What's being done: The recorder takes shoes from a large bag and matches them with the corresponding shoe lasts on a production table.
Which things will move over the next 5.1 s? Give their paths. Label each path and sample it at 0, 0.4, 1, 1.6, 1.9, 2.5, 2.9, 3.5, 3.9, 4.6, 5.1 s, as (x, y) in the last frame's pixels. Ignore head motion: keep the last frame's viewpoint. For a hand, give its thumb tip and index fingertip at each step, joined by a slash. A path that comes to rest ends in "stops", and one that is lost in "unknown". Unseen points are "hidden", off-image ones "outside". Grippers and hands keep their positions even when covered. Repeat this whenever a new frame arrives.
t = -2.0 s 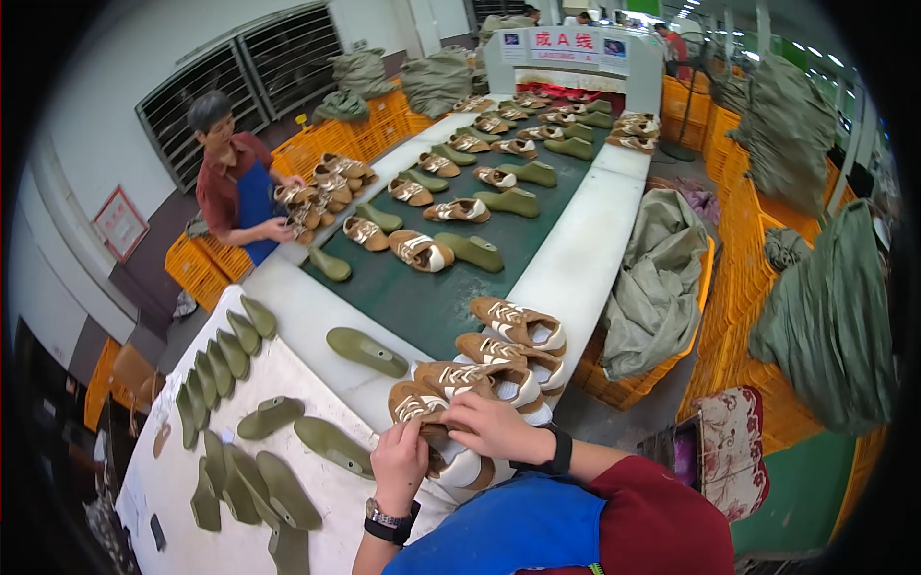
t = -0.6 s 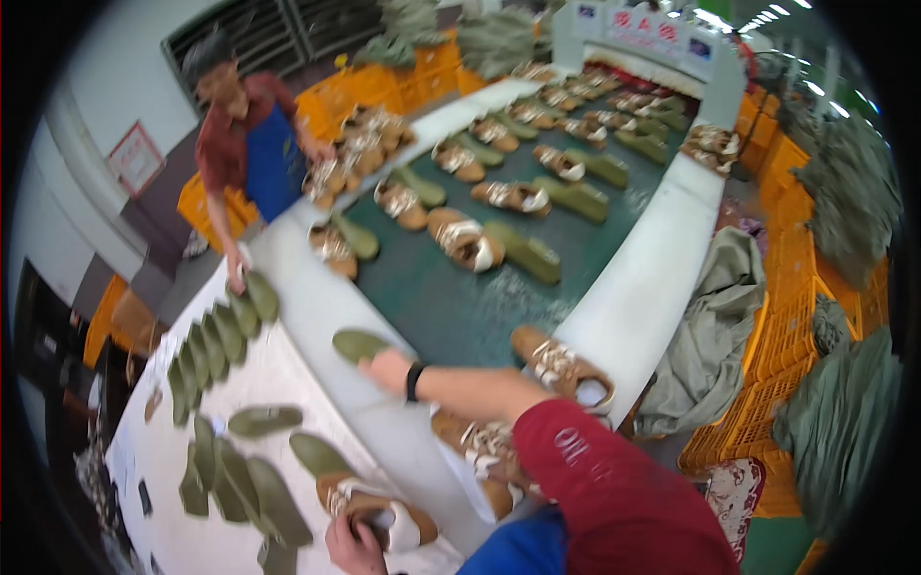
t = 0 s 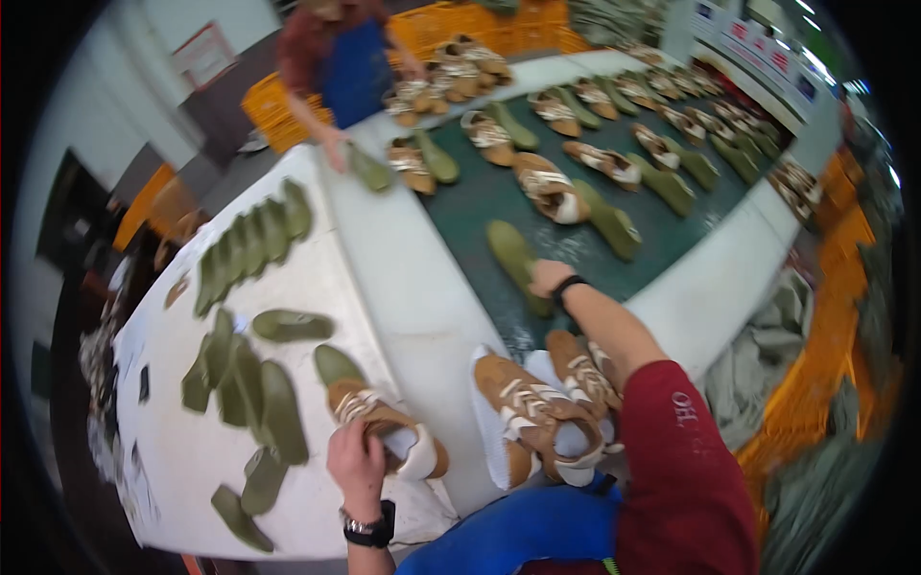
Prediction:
brown and white sneaker: (386, 428) (412, 423) (446, 365) (480, 243) (481, 237) (482, 235) (495, 236) stops
green shoe last: (517, 264) (541, 272) stops
green shoe last: (340, 369) (340, 369) (340, 369) (369, 389) (369, 386) (367, 392) (384, 385) (440, 380) (439, 360) (453, 347) (430, 363)
green shoe last: (283, 411) (283, 411) (283, 411) (283, 411) (283, 411) (283, 411) (283, 411) (295, 391) (393, 391) (375, 420) (375, 420)
green shoe last: (292, 325) (292, 325) (292, 325) (292, 325) (292, 325) (292, 325) (292, 325) (292, 325) (292, 325) (322, 341) (388, 379)
left hand: (368, 436)/(362, 421) (408, 419)/(401, 405) (436, 351)/(433, 343) (378, 400)/(358, 382) (370, 393)/(357, 379) (370, 401)/(356, 387) (396, 392)/(382, 376) (310, 409)/(290, 383) (400, 400)/(386, 372) (319, 340)/(327, 330) (380, 419)/(393, 407)
right hand: (535, 287)/(541, 280) (568, 290)/(574, 272) (499, 394)/(485, 354) (503, 272)/(507, 262) (500, 267)/(504, 252) (492, 266)/(498, 254) (586, 320)/(570, 300) (472, 423)/(476, 388) (424, 406)/(444, 371) (435, 394)/(455, 361) (435, 411)/(448, 377)

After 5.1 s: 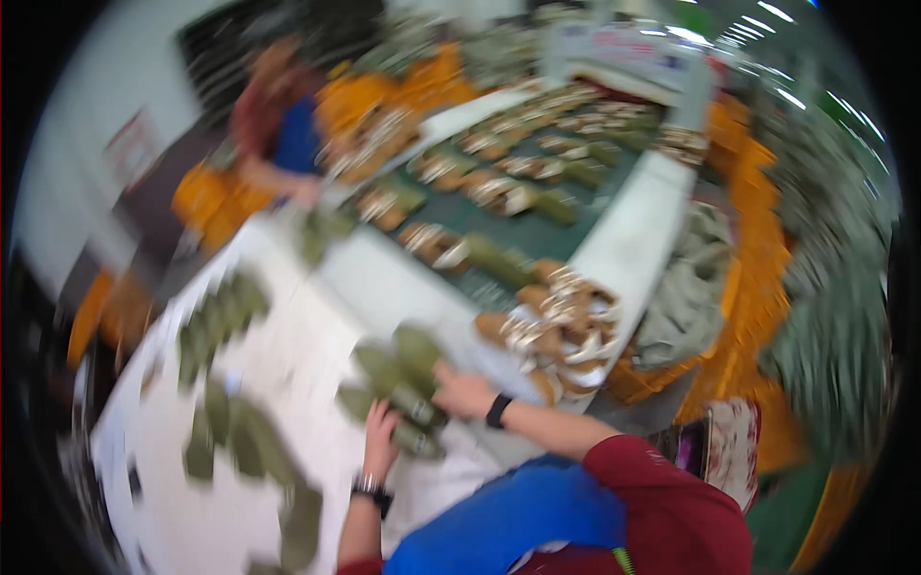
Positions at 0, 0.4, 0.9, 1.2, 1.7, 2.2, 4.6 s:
green shoe last: (422, 359) (426, 361) (430, 357) (430, 352) (430, 364) (438, 348) (449, 334)
green shoe last: (393, 379) (412, 351) stops
green shoe last: (271, 448) (263, 430) (337, 414) (350, 437) (354, 452) (367, 436) (387, 426)
left hand: (392, 435)/(400, 415) (289, 457)/(259, 448) (372, 454)/(323, 430) (381, 456)/(338, 449) (358, 466)/(332, 458) (416, 436)/(366, 442) (235, 445)/(226, 435)
right hand: (441, 398)/(440, 368) (442, 429)/(431, 397) (436, 426)/(439, 400) (422, 421)/(429, 394) (419, 424)/(430, 404) (445, 375)/(444, 346) (469, 368)/(460, 338)

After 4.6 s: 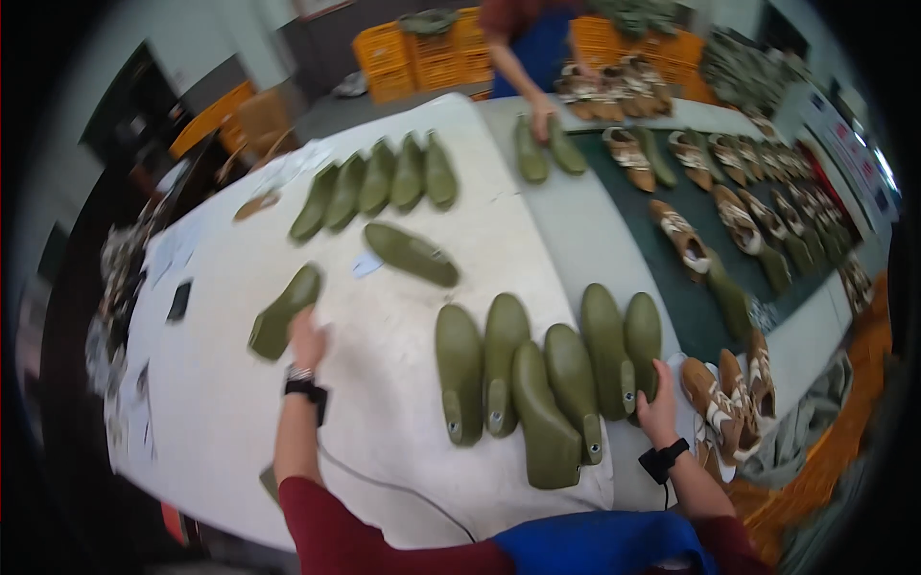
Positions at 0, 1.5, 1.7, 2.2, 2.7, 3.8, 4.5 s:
green shoe last: (283, 312) (422, 406) stops
green shoe last: (269, 483) (302, 499) (346, 508) (412, 555) (610, 558) (373, 532) (411, 519)
left hand: (328, 342)/(321, 325) (315, 500)/(303, 491) (363, 510)/(358, 500) outside/(389, 553) (663, 508)/(678, 478) (356, 568)/(360, 553) (436, 533)/(405, 526)
right hand: (639, 394)/(653, 362) (635, 483)/(632, 469) (622, 484)/(618, 472) (532, 540)/(513, 549) (588, 528)/(586, 538) (848, 444)/(843, 443) (731, 379)/(737, 358)

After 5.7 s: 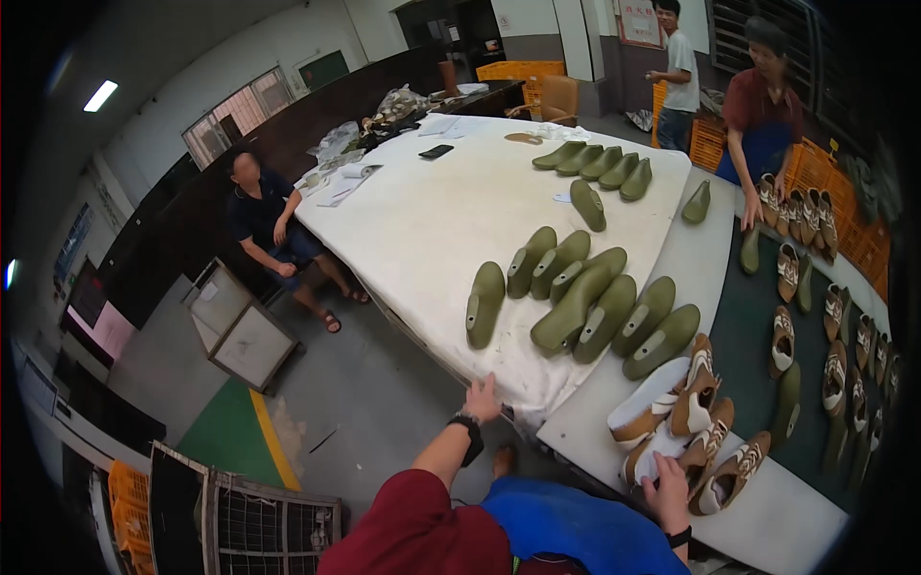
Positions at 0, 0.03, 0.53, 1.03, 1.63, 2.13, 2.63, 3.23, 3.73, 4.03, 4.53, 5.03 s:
green shoe last: (662, 341) (662, 341) (662, 341) (668, 336) (746, 303) (739, 344) (752, 358) stops
brown and white sneaker: (695, 385) (695, 385) (695, 385) (695, 385) (695, 385) (695, 385) (682, 358) (728, 372) (696, 373) (719, 365) (729, 310) (737, 313)
brown and white sneaker: (649, 401) (649, 401) (649, 401) (649, 401) (649, 401) (649, 401) (638, 379) (644, 415) (644, 415) (644, 415) (642, 396) (685, 358)
left hand: (491, 397)/(487, 373) (495, 418)/(491, 397) (538, 428)/(534, 419) (638, 447)/(649, 413) (642, 445)/(666, 398) (644, 444)/(664, 398) (633, 384)/(640, 349) (695, 381)/(709, 358) (690, 389)/(710, 365) (696, 381)/(714, 348) (622, 433)/(618, 395) (651, 377)/(651, 349)
right hand: (650, 477)/(665, 447) (648, 481)/(661, 454) (668, 457)/(665, 444) (632, 339)/(642, 331) (749, 310)/(750, 305) (731, 361)/(733, 350) (672, 386)/(677, 377) (746, 405)/(758, 387) (696, 409)/(712, 388) (718, 415)/(724, 397) (737, 339)/(739, 328) (701, 408)/(720, 364)

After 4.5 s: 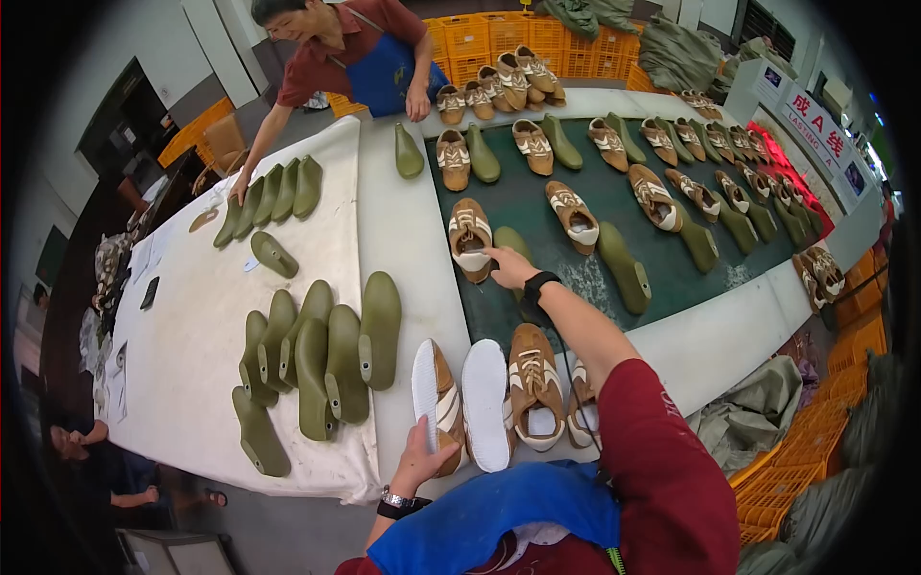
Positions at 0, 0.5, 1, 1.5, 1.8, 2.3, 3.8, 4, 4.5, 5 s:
brown and white sneaker: (471, 239) (493, 230) stops
brown and white sneaker: (437, 405) (421, 391) (362, 443) (341, 496) (334, 508) (325, 498) (384, 527) (391, 503) (464, 431) (497, 465)
left hand: (452, 446)/(421, 416) (405, 433)/(393, 390) (380, 466)/(344, 428) (335, 493)/(322, 469) (333, 491)/(319, 481) (297, 495)/(278, 479) (369, 515)/(351, 501) (370, 483)/(360, 465) (432, 429)/(431, 413) (486, 473)/(489, 450)
right hand: (492, 270)/(487, 257) (480, 418)/(465, 365) (410, 440)/(371, 415) (357, 474)/(333, 468) (350, 482)/(330, 481) (364, 494)/(358, 504) (377, 509)/(373, 506) (389, 479)/(379, 470) (448, 440)/(445, 422) (494, 457)/(497, 440)

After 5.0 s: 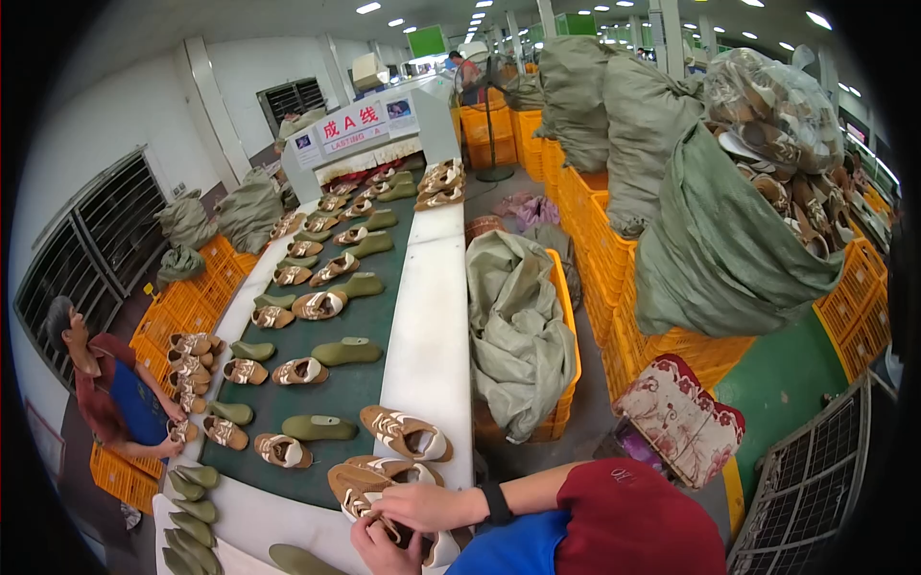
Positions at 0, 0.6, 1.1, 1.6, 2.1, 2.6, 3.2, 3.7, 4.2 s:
brown and white sneaker: (386, 513) (414, 479) (426, 460) (418, 466) (418, 462) (387, 482) (322, 465) (271, 540) outside
left hand: (410, 526)/(385, 517) (422, 489)/(415, 476) (430, 492)/(416, 463) (421, 495)/(411, 467) (427, 493)/(412, 464) (385, 502)/(375, 481) outside outside outside
right hand: (388, 515)/(375, 508) (435, 485)/(412, 472) (432, 476)/(422, 467) (429, 479)/(416, 471) (437, 475)/(420, 463) (439, 536)/(417, 520) (353, 459)/(336, 450) (307, 548)/(299, 541) outside

